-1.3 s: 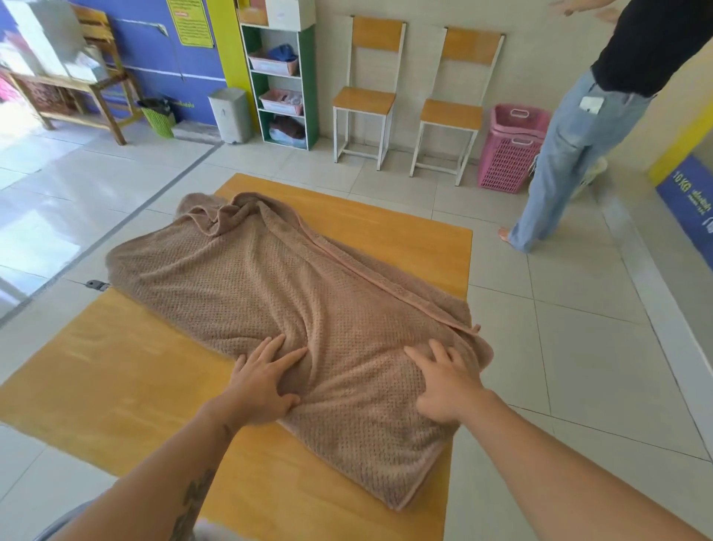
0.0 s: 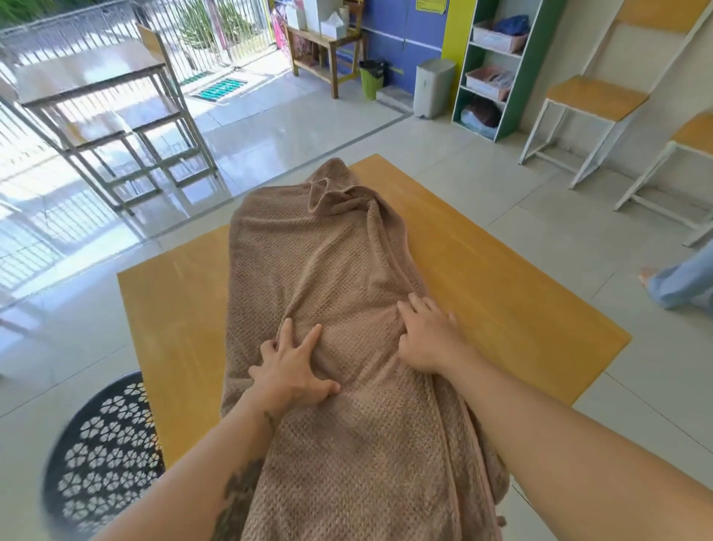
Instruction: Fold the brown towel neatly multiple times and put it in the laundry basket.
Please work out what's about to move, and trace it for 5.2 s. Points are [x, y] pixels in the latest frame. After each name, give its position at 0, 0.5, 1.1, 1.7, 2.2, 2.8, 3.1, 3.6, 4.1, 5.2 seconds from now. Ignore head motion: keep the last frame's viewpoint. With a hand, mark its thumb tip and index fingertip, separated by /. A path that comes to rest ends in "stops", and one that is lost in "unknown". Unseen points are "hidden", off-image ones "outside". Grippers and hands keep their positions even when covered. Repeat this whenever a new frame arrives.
brown towel: [351, 357] [310, 369] [282, 374] [305, 323] [335, 297] [330, 274] [299, 275] [288, 313] [259, 325] [200, 333]
left hand: [338, 384]/[318, 325] [256, 417]/[274, 390] [229, 424]/[256, 421] [279, 249]/[294, 258] [285, 202]/[292, 183] [228, 225]/[233, 212] [190, 263]/[179, 255] [167, 328]/[182, 338] [168, 371]/[211, 340] [113, 323]/[113, 340]
right hand: [406, 341]/[403, 299] [329, 423]/[344, 381] [326, 505]/[361, 452] [333, 311]/[378, 310] [352, 293]/[389, 272] [335, 271]/[365, 252] [294, 278]/[318, 256] [298, 385]/[313, 338] [156, 515]/[204, 418] [201, 451]/[198, 436]

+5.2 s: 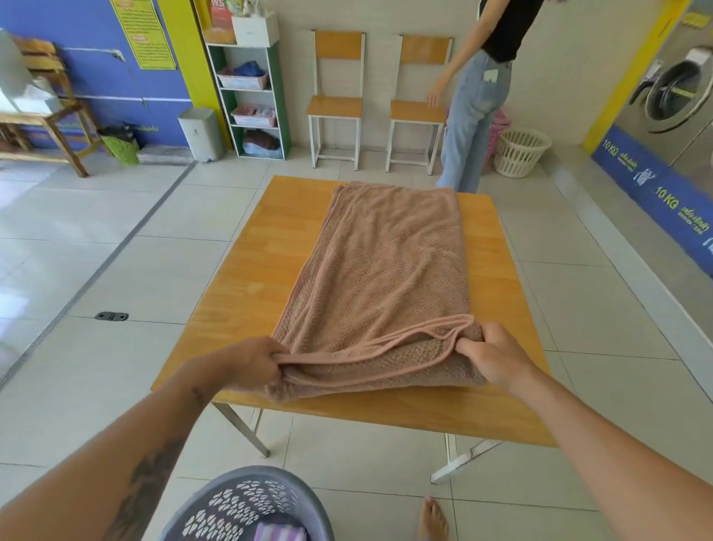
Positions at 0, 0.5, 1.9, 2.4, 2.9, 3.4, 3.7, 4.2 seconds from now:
brown towel: [384, 284] [391, 272] [300, 296] [263, 305] [185, 262] [261, 278] [304, 278] [280, 290]
left hand: [269, 370]/[287, 376] [314, 251]/[317, 257] [227, 359]/[258, 310] [179, 325]/[208, 308] [157, 233]/[153, 239] [268, 210]/[276, 215] [300, 210]/[320, 207] [275, 225]/[293, 223]
right hand: [449, 336]/[439, 333] [462, 275]/[457, 278] [297, 381]/[304, 344] [256, 385]/[275, 365] [221, 320]/[217, 319] [339, 261]/[348, 260] [375, 262]/[382, 265] [341, 322]/[357, 333]

